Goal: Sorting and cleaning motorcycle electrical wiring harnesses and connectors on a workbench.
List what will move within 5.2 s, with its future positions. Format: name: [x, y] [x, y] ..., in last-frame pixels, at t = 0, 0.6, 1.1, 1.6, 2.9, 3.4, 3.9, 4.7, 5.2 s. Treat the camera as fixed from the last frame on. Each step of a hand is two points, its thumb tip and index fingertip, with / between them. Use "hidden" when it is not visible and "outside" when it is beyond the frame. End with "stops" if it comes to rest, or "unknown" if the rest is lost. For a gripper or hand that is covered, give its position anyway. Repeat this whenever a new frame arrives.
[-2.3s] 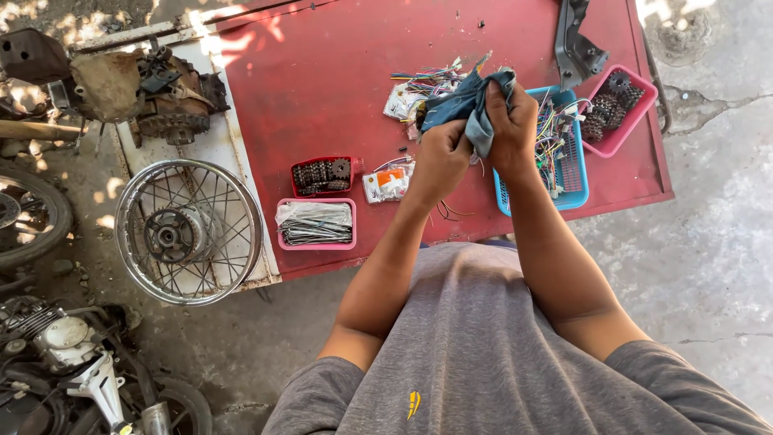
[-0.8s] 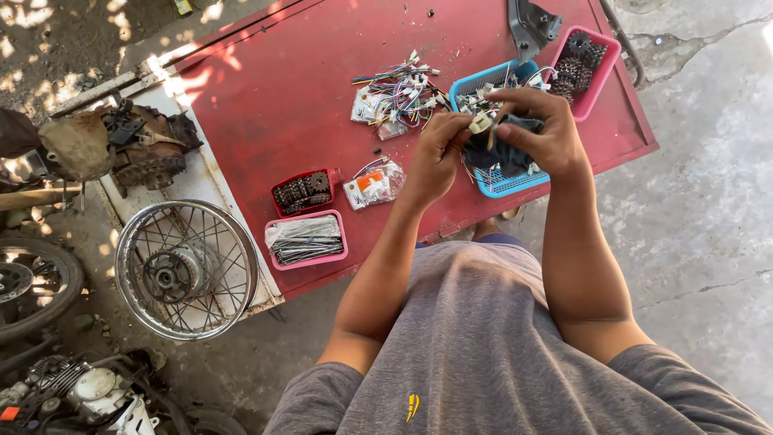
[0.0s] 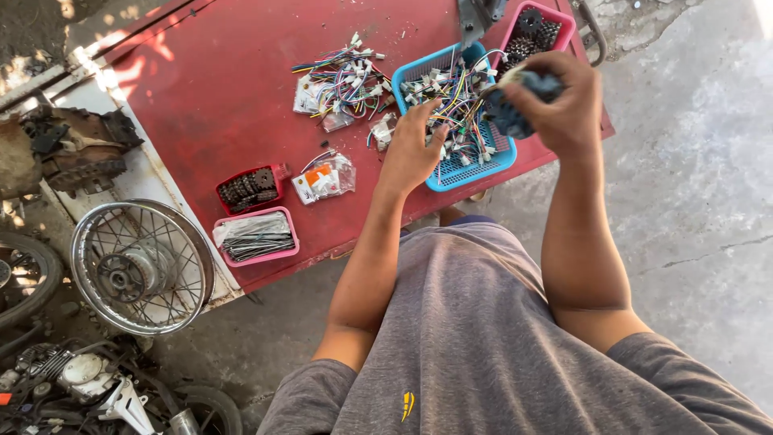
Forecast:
blue cleaning rag: [517, 106] [523, 70] [389, 146] [403, 184] [407, 189] [399, 189] [396, 176] [349, 111] [267, 137]
short wire harness with white plug: hidden hidden hidden hidden [391, 143] [378, 146] [359, 153] [282, 146] [243, 153]
left hand: [447, 121]/[440, 103] [429, 119]/[429, 119] [405, 158]/[403, 156] [375, 172]/[376, 175] [391, 151]/[383, 145] [376, 150]/[376, 153] [363, 158]/[367, 158] [291, 151]/[293, 150] [250, 151]/[250, 145]
right hand: [515, 80]/[531, 67] [533, 29]/[535, 36] [391, 144]/[389, 133] [394, 168]/[404, 171] [405, 159]/[408, 157] [395, 165]/[398, 167] [391, 150]/[391, 154] [377, 82]/[372, 80] [260, 132]/[266, 134]

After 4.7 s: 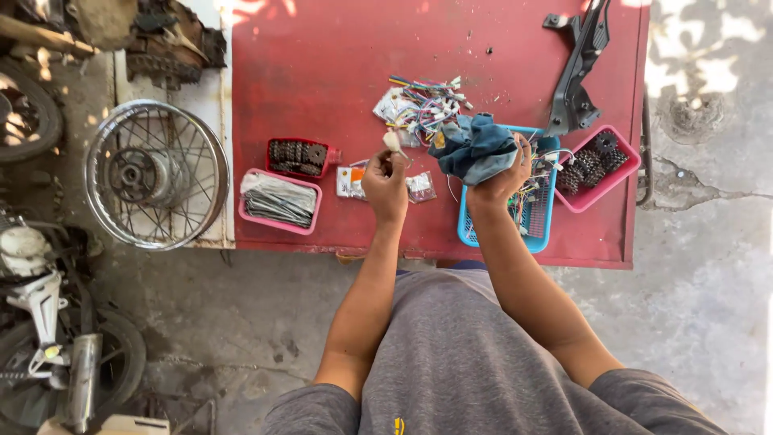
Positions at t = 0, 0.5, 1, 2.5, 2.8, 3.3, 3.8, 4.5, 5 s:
blue cleaning rag: [475, 147] [393, 129] [351, 127] [389, 114] [393, 123] [400, 102] [408, 100] [424, 67] [465, 62]
short wire harness with white plug: [391, 144] [367, 131] [338, 95] [374, 76] [301, 51] [387, 69] [391, 69] [370, 55] [432, 83]
left hand: [397, 153]/[397, 153] [377, 132]/[378, 127] [337, 95]/[345, 93] [374, 72]/[377, 71] [296, 36]/[304, 34] [390, 68]/[398, 65] [400, 72]/[405, 70] [361, 57]/[374, 62] [420, 93]/[424, 114]
right hand: [518, 136]/[513, 133] [392, 121]/[392, 126] [353, 122]/[361, 118] [386, 120]/[398, 119] [396, 128]/[399, 122] [397, 99]/[399, 93] [405, 95]/[407, 83] [438, 65]/[425, 59] [494, 50]/[477, 69]

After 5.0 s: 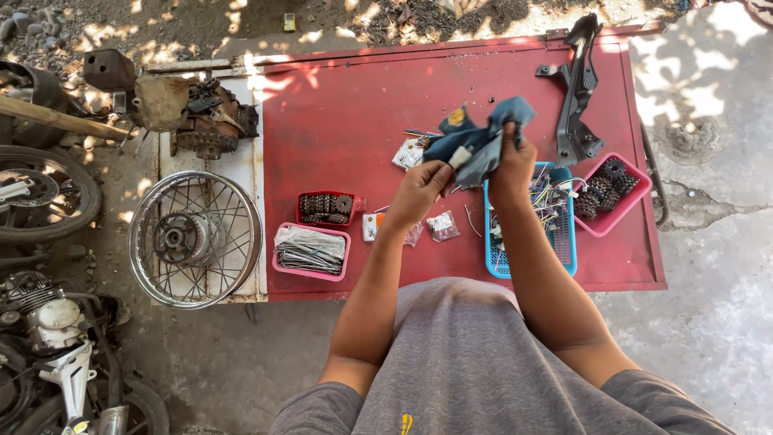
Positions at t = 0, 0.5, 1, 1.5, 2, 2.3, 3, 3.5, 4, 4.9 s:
blue cleaning rag: [481, 139] [473, 162] [498, 146] [473, 155] [449, 187] [451, 186] [462, 180] [473, 183] [470, 173] [427, 188]
short wire harness with white plug: [458, 158] [469, 161] [474, 133] [470, 162] [441, 150] [435, 149] [447, 150] [445, 153] [440, 157] [395, 164]
left hand: [450, 167]/[454, 183] [449, 166]/[455, 182] [452, 150]/[462, 169] [463, 161]/[459, 183] [447, 146]/[446, 135] [437, 145]/[445, 148] [456, 153]/[456, 149] [455, 148]/[459, 152] [456, 152]/[453, 156] [407, 160]/[410, 161]
right hand: [504, 127]/[491, 143] [486, 142]/[477, 159] [526, 131]/[492, 125] [492, 140]/[477, 148] [453, 159]/[448, 169] [452, 164]/[450, 174] [467, 157]/[463, 171] [474, 166]/[468, 178] [467, 167]/[463, 169] [422, 180]/[421, 180]

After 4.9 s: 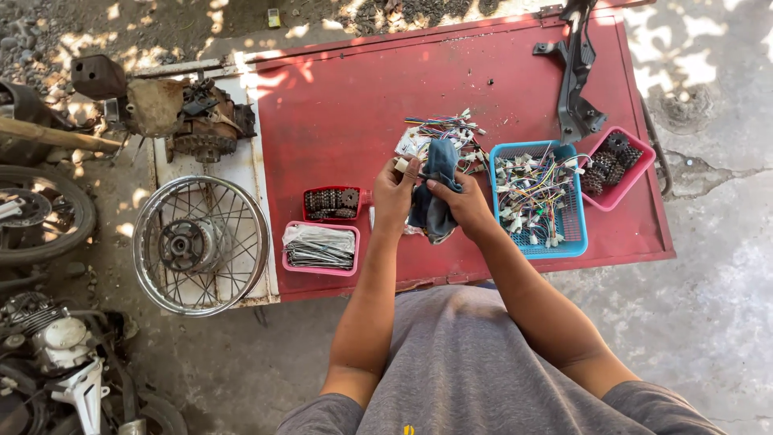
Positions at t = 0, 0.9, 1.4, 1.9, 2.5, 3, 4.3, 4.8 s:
blue cleaning rag: [436, 188] [489, 178] [515, 183] [530, 227] [476, 238] [469, 253] [517, 155] [462, 145]
short wire harness with white plug: [401, 166] [444, 184] [488, 189] [502, 206] hidden hidden hidden hidden
single thin white wire: [471, 208] [471, 208] [471, 208] [471, 208] [471, 208] [471, 208] [458, 159] [458, 156]
left hand: [414, 161]/[416, 160] [452, 184]/[452, 176] [493, 192]/[492, 186] [511, 208]/[503, 198] [463, 228]/[463, 229] [463, 220]/[462, 221] [455, 164]/[457, 163] [460, 161]/[461, 164]
right hand: [431, 181]/[429, 180] [478, 180]/[485, 174] [504, 184]/[507, 183] [545, 207]/[535, 210] [487, 228]/[477, 227] [473, 249]/[469, 244] [536, 144]/[524, 139] [472, 145]/[468, 149]

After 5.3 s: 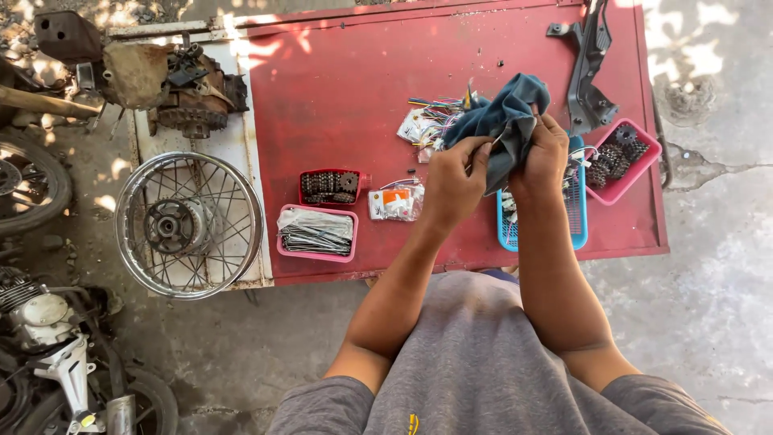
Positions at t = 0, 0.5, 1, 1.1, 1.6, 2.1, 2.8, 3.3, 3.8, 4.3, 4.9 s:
blue cleaning rag: [505, 123] [547, 108] [564, 95] [548, 99] [576, 108] [582, 105] [571, 106] [512, 137] [510, 151] [515, 169] [589, 136]
single thin white wire: [495, 143] [547, 139] [571, 119] [571, 111] [567, 101] [572, 116] [551, 111] [512, 116] [531, 109] [411, 112] [516, 152]
left hand: [488, 145]/[493, 140] [535, 142]/[536, 138] [557, 121]/[555, 116] [555, 114]/[554, 109] [548, 113]/[546, 107] [554, 127]/[531, 151] [526, 119]/[514, 141] [507, 113]/[493, 127] [520, 112]/[517, 108] [369, 90]/[383, 91] [501, 131]/[506, 125]
right hand: [531, 109]/[519, 108] [573, 99]/[564, 104] [594, 86]/[582, 92] [579, 95]/[566, 98] [606, 88]/[586, 76] [604, 84]/[580, 89] [605, 86]/[575, 76] [524, 114]/[510, 111] [508, 130]/[512, 129] [504, 172]/[517, 167] [625, 88]/[616, 108]

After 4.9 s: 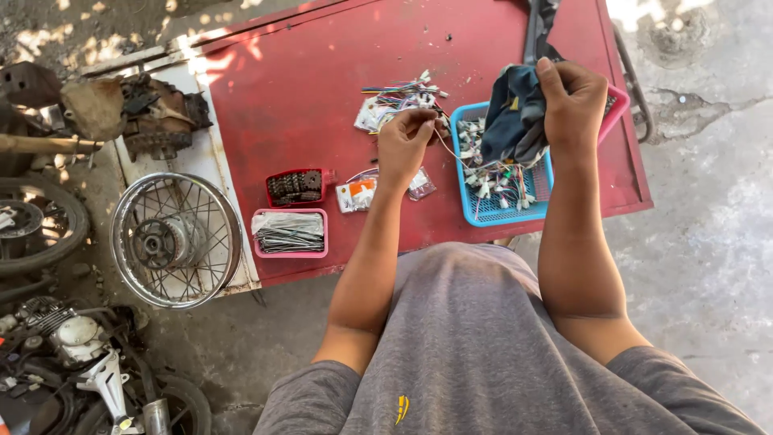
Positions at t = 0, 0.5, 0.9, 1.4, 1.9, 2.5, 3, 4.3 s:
blue cleaning rag: [515, 115] [540, 105] [463, 160] [424, 196] [415, 211] [427, 202] [428, 155] [430, 129]
single thin white wire: [444, 140] [473, 129] hidden hidden hidden hidden hidden hidden
multicolored wire harness with white connector: hidden hidden hidden hidden hidden [406, 164] [415, 128] [364, 155]
left hand: [430, 118]/[436, 111] [464, 128]/[469, 125] [453, 156]/[455, 151] [425, 193]/[429, 200] [404, 180]/[404, 181] [411, 175]/[407, 162] [409, 139]/[406, 137] [360, 148]/[354, 134]
right hand: [543, 60]/[539, 82] [547, 58]/[544, 72] [457, 139]/[452, 137] [426, 191]/[423, 191] [415, 203]/[411, 202] [435, 192]/[430, 193] [441, 142]/[433, 140] [457, 92]/[438, 95]

